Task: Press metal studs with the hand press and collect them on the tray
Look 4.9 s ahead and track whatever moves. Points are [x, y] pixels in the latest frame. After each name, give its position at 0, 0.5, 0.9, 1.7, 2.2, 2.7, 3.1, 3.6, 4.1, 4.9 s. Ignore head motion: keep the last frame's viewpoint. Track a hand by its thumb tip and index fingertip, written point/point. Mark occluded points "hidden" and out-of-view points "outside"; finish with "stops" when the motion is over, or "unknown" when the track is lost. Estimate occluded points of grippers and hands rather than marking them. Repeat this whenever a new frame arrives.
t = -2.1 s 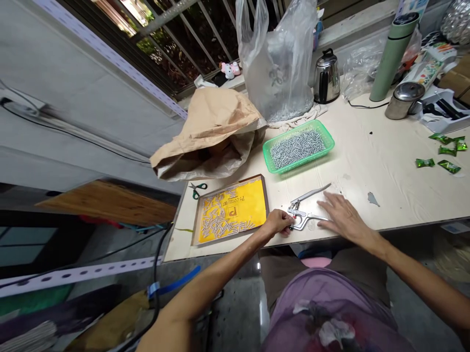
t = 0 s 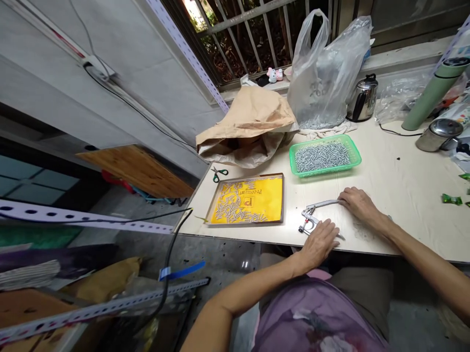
silver hand press pliers: [314, 216] [316, 215] [314, 218] [317, 217] [320, 218] [320, 218] [318, 217] [326, 214] [324, 216] [316, 218]
left hand: [337, 242]/[341, 230] [307, 235]/[312, 230] [250, 189]/[253, 190] [300, 218]/[298, 220] [304, 222]/[302, 227] [306, 225]/[302, 228] [307, 225]/[302, 228] [327, 228]/[328, 214] [331, 220]/[328, 216] [302, 219]/[297, 222]
right hand: [341, 201]/[340, 204] [297, 218]/[300, 222] [312, 153]/[309, 149] [341, 232]/[334, 231] [341, 233]/[334, 233] [334, 232]/[335, 216] [332, 229]/[333, 203] [331, 223]/[331, 210] [333, 218]/[333, 222] [327, 228]/[325, 221]

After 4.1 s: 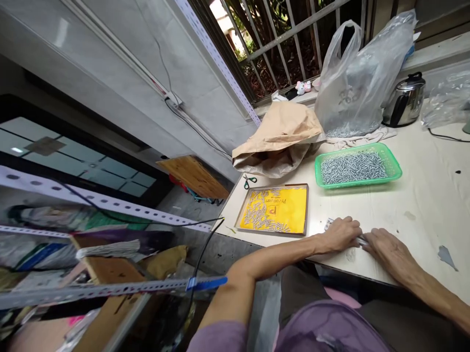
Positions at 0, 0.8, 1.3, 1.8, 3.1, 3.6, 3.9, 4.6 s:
silver hand press pliers: [352, 236] [343, 237] [343, 239] [348, 243] [344, 244] [346, 243] stops
left hand: [361, 242]/[359, 236] [328, 236]/[322, 238] [334, 238]/[329, 236] [327, 217]/[323, 209] [266, 198]/[264, 201] [277, 205]/[279, 206] [329, 244]/[327, 247] [340, 252]/[332, 253]
right hand: [364, 239]/[364, 244] [357, 250]/[355, 241] [369, 251]/[356, 251] [373, 253]/[364, 255] [366, 254]/[360, 251] [370, 252]/[363, 254] stops

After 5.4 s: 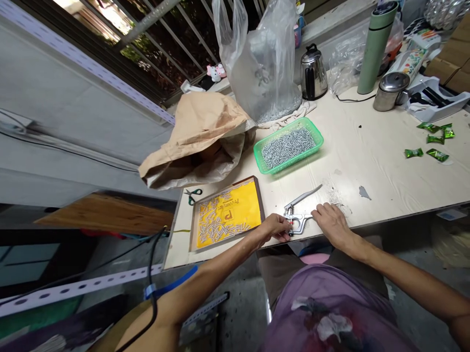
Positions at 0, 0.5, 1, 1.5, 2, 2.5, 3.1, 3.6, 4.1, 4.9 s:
silver hand press pliers: [300, 213] [301, 212] [308, 210] [308, 207] [299, 210] [295, 207] [287, 215] [291, 212] [298, 212] [301, 211]
left hand: [298, 226]/[291, 230] [296, 227]/[290, 231] [316, 220]/[315, 200] [318, 210]/[312, 210] [325, 224]/[324, 208] [320, 238]/[320, 227] [218, 217]/[218, 219] [254, 215]/[257, 215] [291, 219]/[285, 222] [295, 226]/[290, 229]
right hand: [316, 216]/[315, 217] [321, 220]/[310, 192] [323, 221]/[317, 201] [322, 206]/[322, 211] [321, 189]/[321, 189] [287, 221]/[292, 224] [269, 149]/[266, 144] [311, 208]/[306, 207] [321, 217]/[318, 215] [326, 216]/[319, 216]

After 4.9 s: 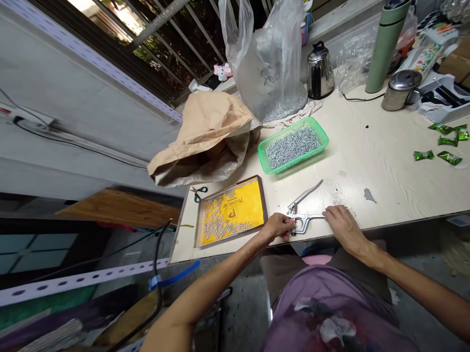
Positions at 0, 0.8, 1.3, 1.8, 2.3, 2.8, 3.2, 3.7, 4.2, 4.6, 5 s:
silver hand press pliers: [303, 212] [303, 212] [310, 210] [312, 209] [301, 210] [299, 209] [294, 216] [293, 214] [302, 212] stops
left hand: [297, 227]/[292, 230] [294, 225]/[291, 232] [318, 219]/[320, 199] [319, 211]/[317, 209] [332, 235]/[334, 218] [317, 231]/[317, 221] [223, 219]/[228, 222] [230, 216]/[233, 218] [291, 218]/[288, 222] [295, 222]/[290, 224] [297, 224]/[291, 225]
right hand: [329, 218]/[322, 218] [322, 215]/[317, 196] [326, 220]/[320, 199] [325, 206]/[324, 209] [323, 183]/[325, 187] [283, 216]/[286, 220] [275, 141]/[276, 135] [304, 204]/[300, 201] [324, 221]/[320, 217] [327, 220]/[322, 225] [321, 221]/[318, 213]

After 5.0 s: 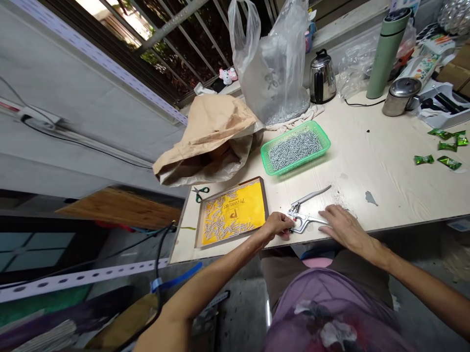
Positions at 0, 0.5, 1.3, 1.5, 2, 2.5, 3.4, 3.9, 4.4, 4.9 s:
silver hand press pliers: [303, 213] [302, 212] [312, 210] [312, 210] [307, 210] [300, 216] [298, 210] [292, 218] [297, 214] [300, 214]
left hand: [299, 225]/[292, 227] [297, 224]/[292, 226] [319, 221]/[322, 203] [320, 219]/[319, 209] [321, 217]/[321, 205] [335, 238]/[335, 223] [242, 222]/[243, 227] [238, 224]/[241, 230] [280, 220]/[279, 222] [293, 222]/[289, 228]
right hand: [322, 223]/[319, 214] [319, 219]/[313, 196] [328, 223]/[322, 203] [327, 218]/[326, 207] [326, 216]/[322, 201] [305, 201]/[303, 199] [283, 220]/[286, 224] [278, 153]/[272, 154] [316, 219]/[313, 214] [322, 222]/[321, 228]

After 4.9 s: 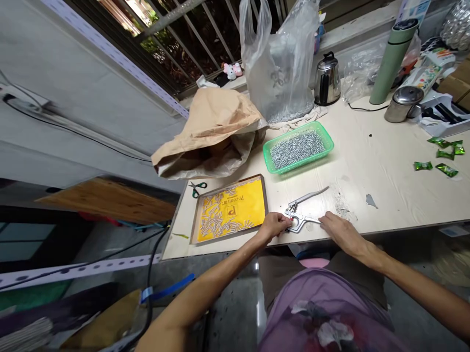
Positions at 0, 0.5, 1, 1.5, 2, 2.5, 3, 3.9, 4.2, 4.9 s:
left hand: [293, 221]/[289, 227] [293, 224]/[289, 228] [296, 228]/[287, 231] [296, 230]/[287, 234] [298, 233]/[286, 234] [299, 234]/[286, 236] [298, 232]/[286, 237] [316, 218]/[314, 217] [316, 215]/[316, 211] [329, 243]/[331, 231]
right hand: [323, 223]/[321, 228] [328, 225]/[323, 232] [328, 225]/[322, 231] [327, 223]/[322, 230] [326, 225]/[321, 230] [318, 231]/[308, 199] [319, 226]/[314, 205] [322, 217]/[321, 214] [321, 217]/[321, 210] [287, 220]/[290, 222]

